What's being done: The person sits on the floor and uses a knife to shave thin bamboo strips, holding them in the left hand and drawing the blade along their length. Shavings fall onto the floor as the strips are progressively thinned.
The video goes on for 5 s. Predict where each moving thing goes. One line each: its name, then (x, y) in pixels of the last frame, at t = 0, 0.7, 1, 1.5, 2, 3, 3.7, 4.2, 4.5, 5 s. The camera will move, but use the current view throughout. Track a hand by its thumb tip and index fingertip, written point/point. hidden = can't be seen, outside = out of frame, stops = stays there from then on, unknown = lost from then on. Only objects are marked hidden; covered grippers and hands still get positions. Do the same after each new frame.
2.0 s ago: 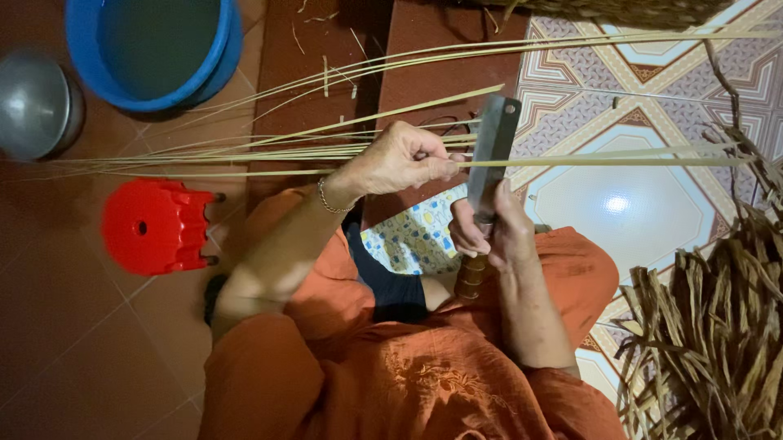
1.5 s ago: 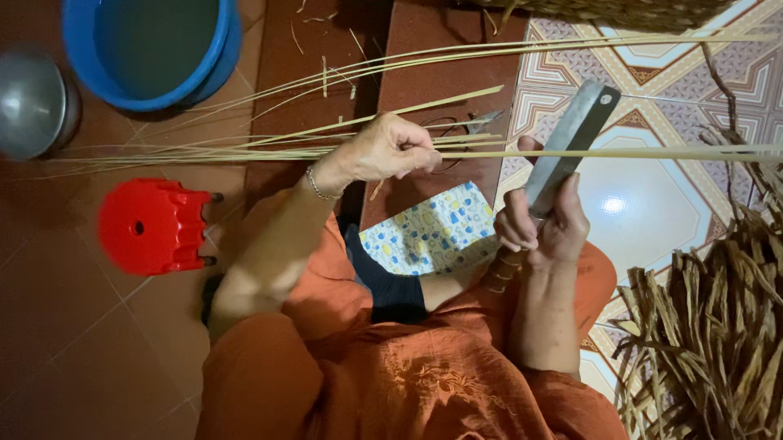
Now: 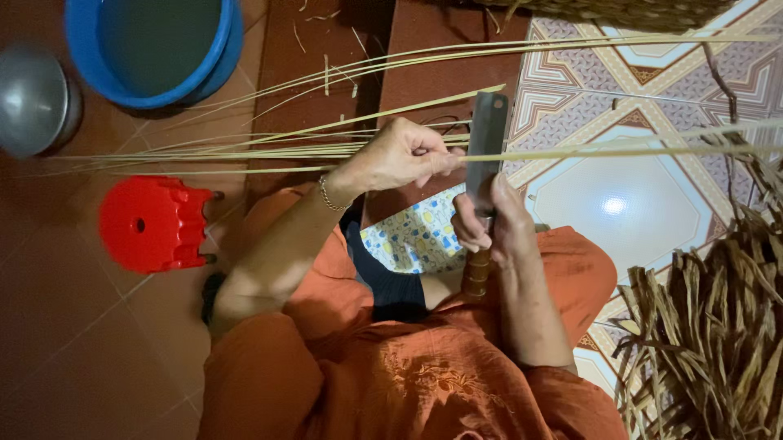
cleaver knife with wooden handle: (482, 189) (522, 197) (543, 191) (567, 182) (611, 179) (577, 177) (613, 192) (530, 162) (533, 161) (523, 166)
long thin bamboo strip: (514, 155) (580, 140) (587, 121) (493, 123) (396, 67) (623, 126) (560, 98) (544, 126) (550, 132) (538, 141)
left hand: (454, 161)/(447, 171) (564, 149)/(558, 145) (577, 140)/(566, 142) (469, 85)/(480, 100) outside/(268, 21) (515, 130)/(516, 64) (502, 118)/(505, 114) (500, 135)/(494, 140) (481, 135)/(474, 139) (482, 141)/(472, 147)
right hand: (503, 171)/(453, 164) (545, 166)/(515, 171) (571, 161)/(535, 166) (597, 155)/(555, 141) (646, 155)/(604, 138) (622, 150)/(576, 129) (667, 187)/(589, 131) (565, 137)/(505, 122) (569, 138)/(502, 123) (555, 142)/(493, 129)

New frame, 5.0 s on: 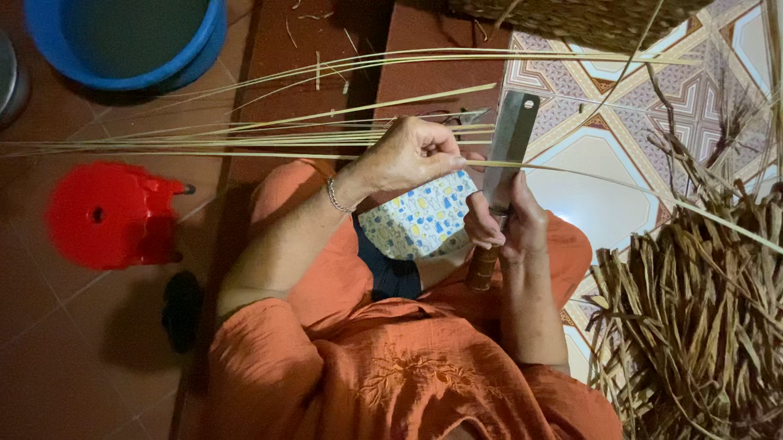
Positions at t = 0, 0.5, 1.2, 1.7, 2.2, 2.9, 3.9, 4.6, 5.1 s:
cleaver knife with wooden handle: (500, 187) (495, 183) (532, 170) (592, 190) (646, 201) (484, 181) (544, 182) (578, 179) (481, 175)
long thin bamboo strip: (514, 165) (555, 123) (467, 110) (390, 72) (385, 58) (550, 106) (438, 68) (412, 45) (445, 49)
left hand: (463, 162)/(453, 167) (550, 135)/(548, 121) (441, 62)/(453, 88) outside/(256, 20) outside (507, 10)/(499, 11) (411, 44)/(431, 56) outside (402, 28)/(443, 42)
right hand: (529, 167)/(474, 152) (507, 144)/(486, 181) (557, 142)/(521, 139) (623, 172)/(585, 159) (683, 191)/(650, 164) (503, 156)/(471, 148) (571, 157)/(539, 153) (615, 163)/(573, 144) (505, 152)/(472, 144)

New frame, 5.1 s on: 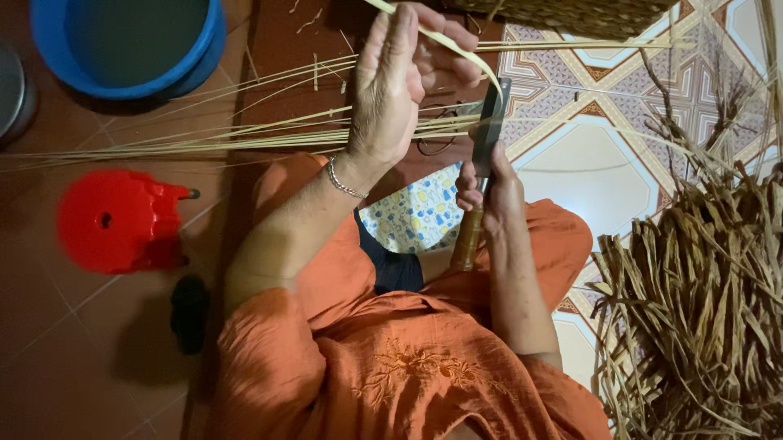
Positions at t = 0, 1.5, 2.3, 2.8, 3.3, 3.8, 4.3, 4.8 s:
cleaver knife with wooden handle: (481, 169) (522, 167) (514, 165) (482, 170) (507, 166) (475, 173) (518, 167) (509, 171)
long thin bamboo strip: (440, 39) (394, 57) (488, 98) (514, 122) (527, 137) (524, 147) stops
left hand: (396, 19)/(438, 32) (358, 29)/(372, 40) (452, 127)/(456, 129) (460, 142)/(463, 145) (453, 143)/(452, 150) (458, 152)/(456, 158) (435, 143)/(432, 147) (432, 144)/(430, 148)
right hand: (505, 144)/(471, 137) (549, 143)/(516, 132) (546, 139)/(503, 121) (505, 142)/(463, 136) (540, 150)/(487, 130) (499, 154)/(457, 180) (551, 153)/(496, 127) (540, 159)/(483, 141)

